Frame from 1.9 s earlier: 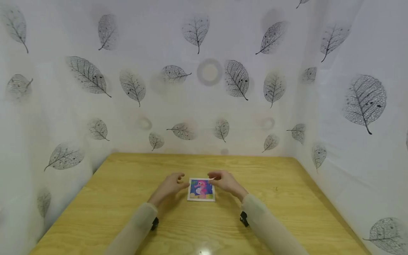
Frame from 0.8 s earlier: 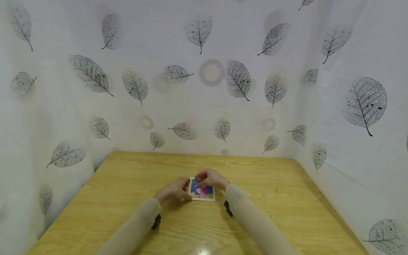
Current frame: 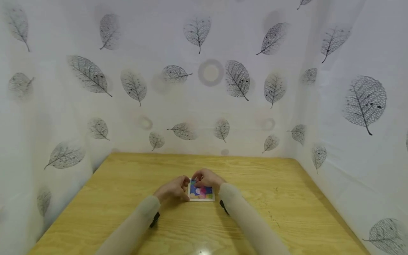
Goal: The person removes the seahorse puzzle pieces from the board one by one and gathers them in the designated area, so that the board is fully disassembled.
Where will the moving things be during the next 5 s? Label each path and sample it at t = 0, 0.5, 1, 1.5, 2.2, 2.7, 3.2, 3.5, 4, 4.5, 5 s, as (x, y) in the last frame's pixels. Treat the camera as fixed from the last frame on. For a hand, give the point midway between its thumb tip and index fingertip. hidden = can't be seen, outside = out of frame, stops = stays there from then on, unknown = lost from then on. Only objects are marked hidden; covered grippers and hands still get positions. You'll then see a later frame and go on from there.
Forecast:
teal-blue corner puzzle piece: (194, 183) (194, 183) (193, 183) (193, 182) (194, 181) (195, 180) (196, 179) (199, 178) (204, 178) (211, 176) (220, 178)
right hand: (193, 184) (193, 184) (193, 184) (193, 183) (192, 180) (194, 178) (196, 177) (198, 176) (204, 176) (212, 175) (221, 176)

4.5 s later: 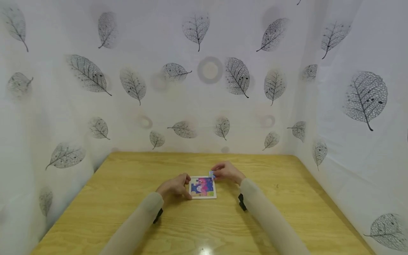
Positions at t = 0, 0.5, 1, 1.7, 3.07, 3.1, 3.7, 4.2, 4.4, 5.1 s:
teal-blue corner puzzle piece: (212, 174) (221, 175) (222, 175) (222, 175) (222, 175) (222, 175) (222, 175) hidden hidden hidden
right hand: (213, 173) (222, 174) (222, 175) (222, 175) (222, 175) (222, 175) (222, 172) (212, 175) (208, 177) (201, 181)

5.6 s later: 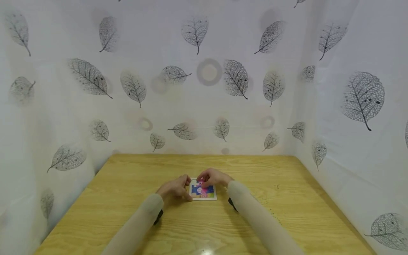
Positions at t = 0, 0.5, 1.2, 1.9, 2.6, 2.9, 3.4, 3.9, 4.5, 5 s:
pink seahorse-head puzzle piece: (202, 181) (203, 181) (203, 180) (201, 179) (202, 173) (206, 174) (212, 174) (219, 171) (227, 170) (233, 173)
right hand: (198, 184) (198, 184) (199, 184) (199, 181) (202, 173) (206, 174) (213, 172) (220, 170) (228, 170) (233, 174)

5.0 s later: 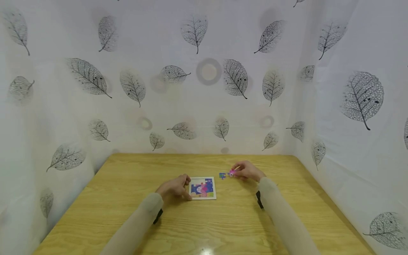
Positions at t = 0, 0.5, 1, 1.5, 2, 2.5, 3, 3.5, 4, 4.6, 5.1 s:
right hand: (233, 173) (234, 174) (234, 175) (233, 175) (232, 175) (232, 177) (233, 176) (224, 177) (212, 183) (207, 185) (206, 185)

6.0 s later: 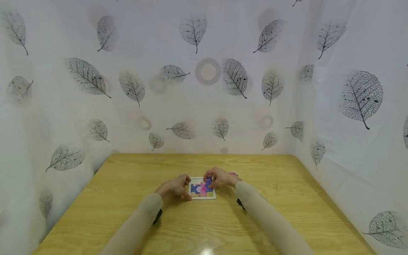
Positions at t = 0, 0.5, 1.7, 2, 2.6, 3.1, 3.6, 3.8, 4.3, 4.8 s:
dark blue corner puzzle piece: (208, 181) (208, 182) (217, 176) (225, 172) (232, 170) (240, 172) (243, 174) stops
right hand: (206, 185) (206, 184) (217, 175) (224, 171) (232, 168) (240, 171) (242, 172) (243, 172) (244, 174) (243, 176)

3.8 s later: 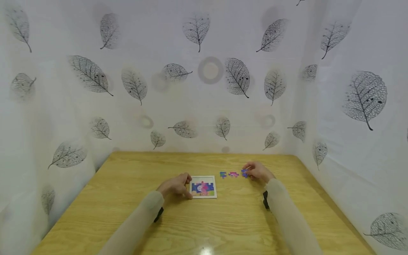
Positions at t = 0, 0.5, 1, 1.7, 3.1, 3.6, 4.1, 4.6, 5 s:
right hand: (244, 172) (245, 173) (244, 176) (243, 174) (204, 184) (197, 183) (196, 186) stops

